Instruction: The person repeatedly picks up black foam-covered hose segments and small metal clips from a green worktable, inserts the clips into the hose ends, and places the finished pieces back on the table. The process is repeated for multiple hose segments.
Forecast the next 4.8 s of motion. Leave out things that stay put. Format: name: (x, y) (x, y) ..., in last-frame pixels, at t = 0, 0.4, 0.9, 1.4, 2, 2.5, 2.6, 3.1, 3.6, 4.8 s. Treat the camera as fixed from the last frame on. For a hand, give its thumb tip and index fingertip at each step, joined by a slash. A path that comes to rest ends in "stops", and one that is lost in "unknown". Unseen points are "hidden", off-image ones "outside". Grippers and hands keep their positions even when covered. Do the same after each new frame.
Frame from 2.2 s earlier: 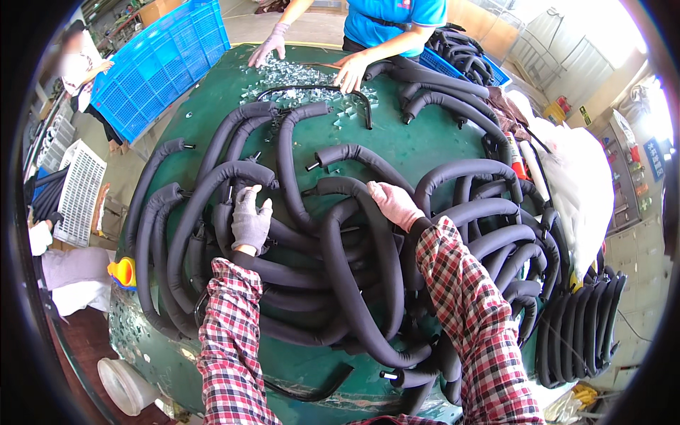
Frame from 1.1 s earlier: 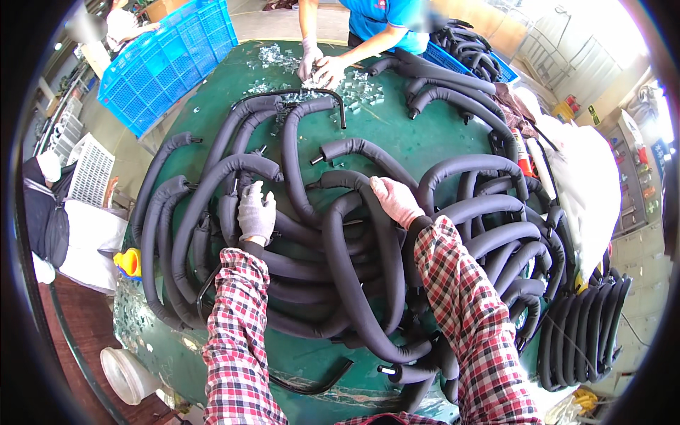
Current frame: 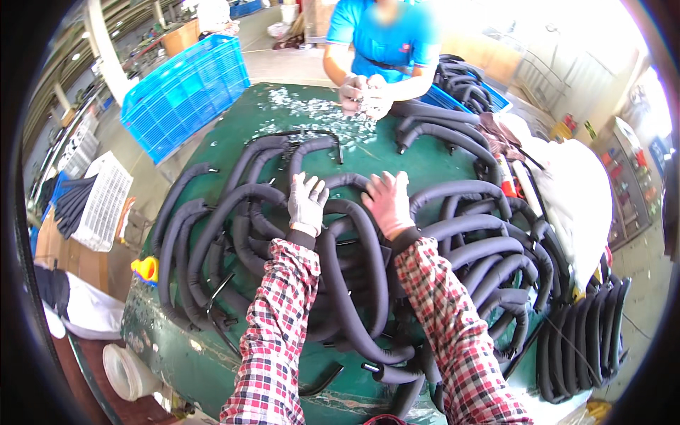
bunch of small metal clips: (364, 104) (363, 186) (358, 200) (394, 265) (482, 360) (479, 346) stops
black foam-covered curved tube: hidden hidden hidden (480, 281) (480, 281) (480, 281) (480, 281) (480, 281) (435, 295) outside
left hand: (293, 175)/(303, 172) (348, 157)/(362, 152) (327, 171)/(347, 162) (395, 235)/(412, 236) (479, 339)/(488, 339) (482, 354)/(488, 343) (477, 358)/(487, 350) (429, 367)/(434, 363) (395, 332)/(407, 326) outside
right hand: (403, 173)/(377, 170) (414, 164)/(383, 149) (398, 176)/(374, 165) (446, 259)/(430, 243) (510, 360)/(503, 349) (525, 347)/(523, 342) (524, 348)/(524, 342) (504, 360)/(505, 356) (495, 366)/(489, 367) outside

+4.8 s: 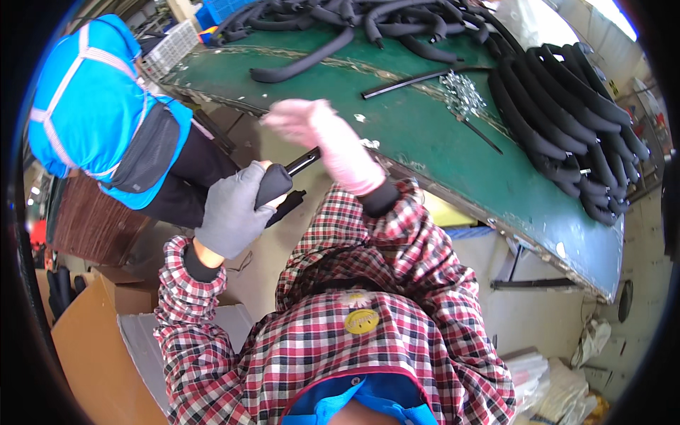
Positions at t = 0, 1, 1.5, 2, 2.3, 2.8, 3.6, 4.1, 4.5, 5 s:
black foam-covered curved tube: (271, 189) (353, 129) (371, 112) (353, 114) (316, 115) (300, 136) (309, 124) (317, 127) (324, 129) (329, 134)
small metal spring clip: hidden hidden hidden (454, 108) (345, 137) hidden hidden (341, 133) (348, 135) (347, 138)
left hand: (277, 195)/(269, 165) (318, 165)/(318, 139) (322, 161)/(323, 135) (310, 165)/(306, 140) (301, 155)/(296, 135) (307, 173)/(303, 149) (306, 170)/(305, 145) (315, 174)/(314, 141) (319, 171)/(323, 137) (316, 162)/(326, 136)
right hand: (317, 104)/(279, 114) (467, 112)/(467, 113) (463, 114)/(463, 115) (453, 104)/(451, 107) (355, 131)/(347, 138) (321, 154)/(306, 156) (315, 161)/(308, 161) (348, 128)/(338, 134) (354, 126)/(342, 135) (355, 123)/(339, 133)

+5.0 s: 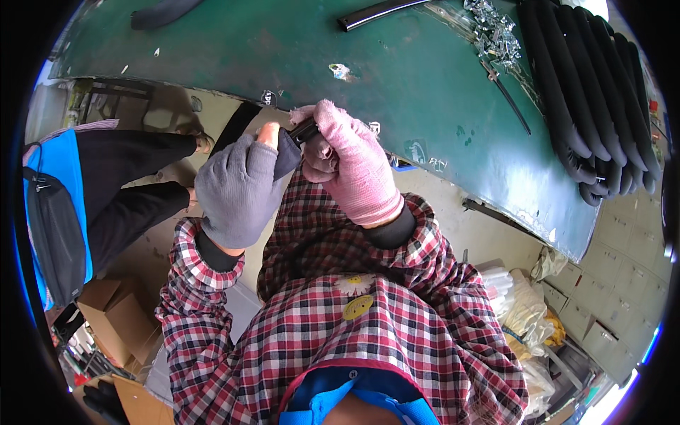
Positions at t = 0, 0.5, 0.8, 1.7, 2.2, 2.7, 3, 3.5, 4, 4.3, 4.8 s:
black foam-covered curved tube: (282, 154) (280, 136) (279, 139) (295, 162) (298, 171) (300, 174) (294, 168) (180, 233) (247, 202) (285, 175) (249, 181)
flat dark metal tool: (508, 98) (491, 75) (467, 109) (345, 126) (344, 135) (333, 137) (326, 130) (453, 86) stops
small metal spring clip: (310, 111) (307, 104) (306, 107) (325, 131) (327, 142) hidden hidden hidden hidden hidden hidden
left hand: (264, 158)/(271, 118) (280, 142)/(284, 94) (283, 147)/(288, 105) (297, 168)/(307, 119) (285, 173)/(307, 129) (283, 177)/(310, 128) (282, 169)/(308, 123) (136, 222)/(114, 187) (182, 166)/(156, 146) (302, 181)/(293, 158) (275, 183)/(259, 161)
right hand: (327, 103)/(297, 121) (488, 87)/(495, 80) (479, 122)/(479, 113) (367, 124)/(366, 120) (362, 130)/(364, 128) (350, 131)/(354, 127) (343, 131)/(345, 124) (393, 132)/(398, 113) (298, 188)/(292, 157) (360, 196)/(349, 162) (477, 85)/(477, 83)

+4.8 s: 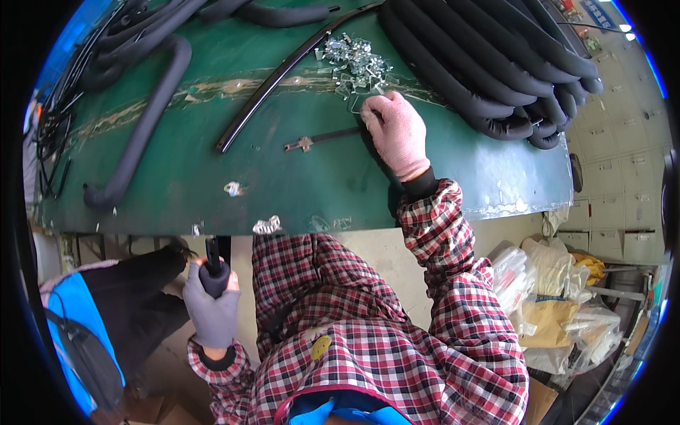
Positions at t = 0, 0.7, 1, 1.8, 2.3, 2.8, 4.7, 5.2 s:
black foam-covered curved tube: (214, 278) (239, 257) (237, 271) (233, 268) (248, 265) (273, 258) (270, 256) (279, 269)
flat dark metal tool: (327, 137) (327, 137) (327, 137) (327, 137) (327, 137) (327, 137) (271, 208) (275, 218)
small metal spring clip: (356, 106) (247, 253) hidden hidden (250, 217) (248, 231) (262, 217) (268, 229)
left hand: (234, 274)/(216, 260) (242, 258)/(223, 236) (239, 267)/(219, 246) (234, 275)/(217, 251) (247, 265)/(222, 244) (262, 264)/(243, 239) (263, 249)/(251, 212) (266, 260)/(256, 220)
right hand: (368, 112)/(369, 110) (253, 236)/(241, 242) (241, 249)/(212, 252) (241, 263)/(212, 263) (257, 223)/(239, 217) (258, 219)/(236, 226) (294, 200)/(293, 194) (290, 208)/(298, 201)

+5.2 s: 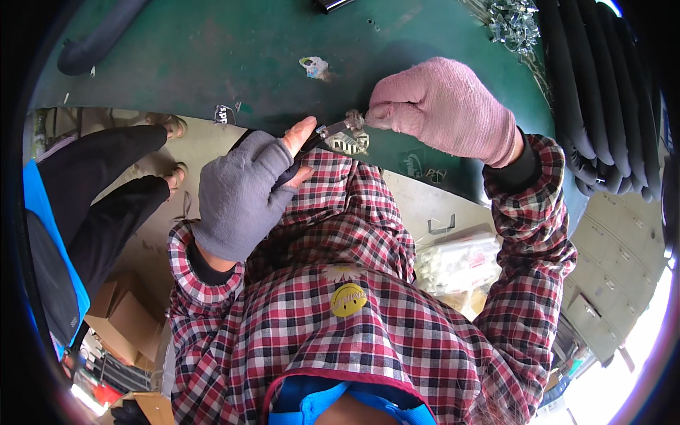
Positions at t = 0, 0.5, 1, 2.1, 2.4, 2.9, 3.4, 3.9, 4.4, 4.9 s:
black foam-covered curved tube: (287, 170) (288, 172) (288, 161) (206, 355) (468, 271) (629, 72) (640, 125) stops
flat dark metal tool: (345, 124) (337, 126) (330, 125) (468, 83) stops
black foam-covered curved tube: hidden hidden hidden hidden hidden hidden hidden hidden (259, 363) (232, 205)
right hand: (373, 120)/(377, 112) (361, 117)/(368, 108) (347, 120)/(356, 109) (290, 267)/(277, 236) (491, 207)/(516, 200) (639, 125)/(647, 120) (631, 96)/(642, 87) unknown

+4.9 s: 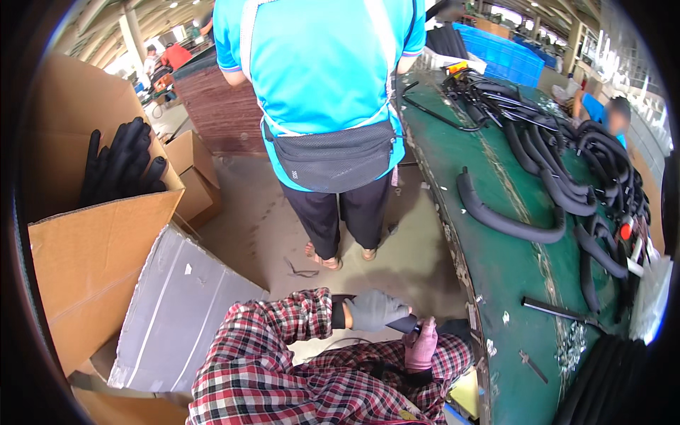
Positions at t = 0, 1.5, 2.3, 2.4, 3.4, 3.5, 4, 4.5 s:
black foam-covered curved tube: (402, 322) (471, 326) (459, 328) (461, 327) (475, 332) (485, 328) (478, 340) (492, 337)
small metal spring clip: hidden (557, 368) hidden hidden hidden hidden hidden (491, 346)
left hand: (386, 319)/(408, 306) (442, 324)/(453, 310) (440, 325)/(448, 313) (441, 330)/(449, 317) (442, 343)/(456, 338) (443, 340)/(463, 335) (436, 333)/(450, 326) (450, 339)/(462, 322)
right hand: (433, 317)/(418, 325) (557, 369)/(550, 370) (448, 327)/(445, 325) (446, 330)/(444, 328) (448, 339)/(442, 330) (454, 342)/(448, 328) (452, 335)/(445, 318) (498, 349)/(495, 337)

